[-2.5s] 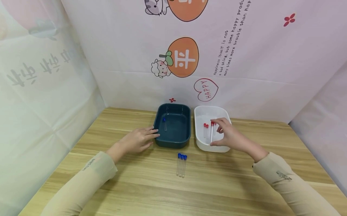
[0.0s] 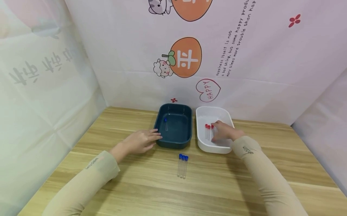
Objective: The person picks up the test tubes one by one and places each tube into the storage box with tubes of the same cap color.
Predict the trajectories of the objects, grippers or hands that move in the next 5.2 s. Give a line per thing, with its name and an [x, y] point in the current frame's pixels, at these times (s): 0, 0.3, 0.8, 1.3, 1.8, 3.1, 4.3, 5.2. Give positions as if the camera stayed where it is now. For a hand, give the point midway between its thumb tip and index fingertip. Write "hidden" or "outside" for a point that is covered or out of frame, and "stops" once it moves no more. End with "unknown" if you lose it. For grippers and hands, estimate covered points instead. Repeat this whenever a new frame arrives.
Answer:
right hand: [215, 132] [215, 133] [215, 132] [215, 126] [214, 125] [195, 154] [186, 165] [187, 165]

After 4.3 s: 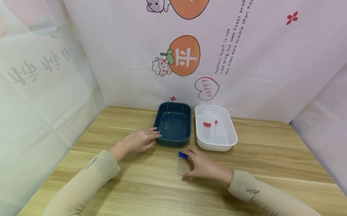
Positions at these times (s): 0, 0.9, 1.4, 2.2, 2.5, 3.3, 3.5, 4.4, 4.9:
blue-capped test tube: [185, 165] [185, 165] [187, 162] [191, 143] [189, 137] [182, 122] [180, 121] [173, 123] [171, 125]
right hand: [186, 163] [186, 164] [189, 160] [193, 142] [190, 135] [184, 122] [182, 120] [175, 123] [173, 124]

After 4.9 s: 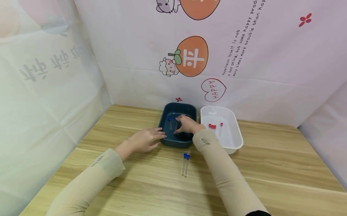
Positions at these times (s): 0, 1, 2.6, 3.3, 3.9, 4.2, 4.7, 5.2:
right hand: [178, 125] [177, 125] [179, 119] [183, 118] [186, 126] [188, 135] [192, 149] [193, 157]

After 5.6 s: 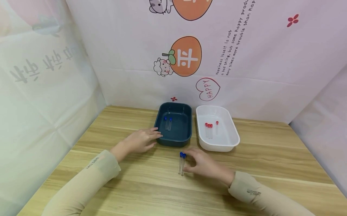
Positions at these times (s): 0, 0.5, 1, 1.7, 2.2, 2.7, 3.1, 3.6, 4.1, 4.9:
blue-capped test tube: [183, 164] [183, 164] [183, 165] [184, 164] [186, 154] [187, 143] [185, 132] [182, 125] [180, 119] [174, 120]
right hand: [186, 160] [184, 164] [184, 164] [185, 162] [187, 153] [188, 142] [186, 133] [184, 125] [182, 119] [176, 120]

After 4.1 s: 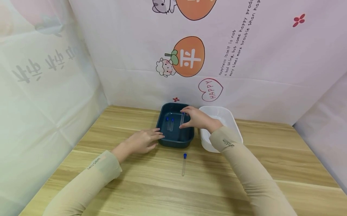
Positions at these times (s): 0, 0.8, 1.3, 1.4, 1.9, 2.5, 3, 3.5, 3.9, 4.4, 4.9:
blue-capped test tube: [182, 119] [176, 121] [174, 124] stops
right hand: [184, 119] [179, 120] [177, 123] [177, 124] [177, 125] [177, 125] [177, 122] [178, 118] [182, 121] [187, 134] [189, 147]

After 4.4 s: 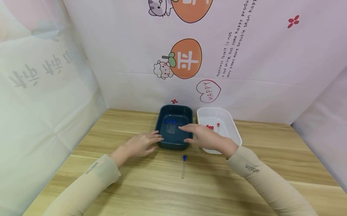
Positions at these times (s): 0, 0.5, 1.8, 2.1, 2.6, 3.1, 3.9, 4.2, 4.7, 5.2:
blue-capped test tube: [184, 166] [184, 166] [184, 166] [183, 168] [184, 168] [185, 163] [186, 139] [184, 132] [182, 126] [181, 124]
right hand: [185, 135] [188, 148] [184, 167] [184, 168] [184, 168] [186, 162] [187, 139] [184, 132] [181, 125] [180, 124]

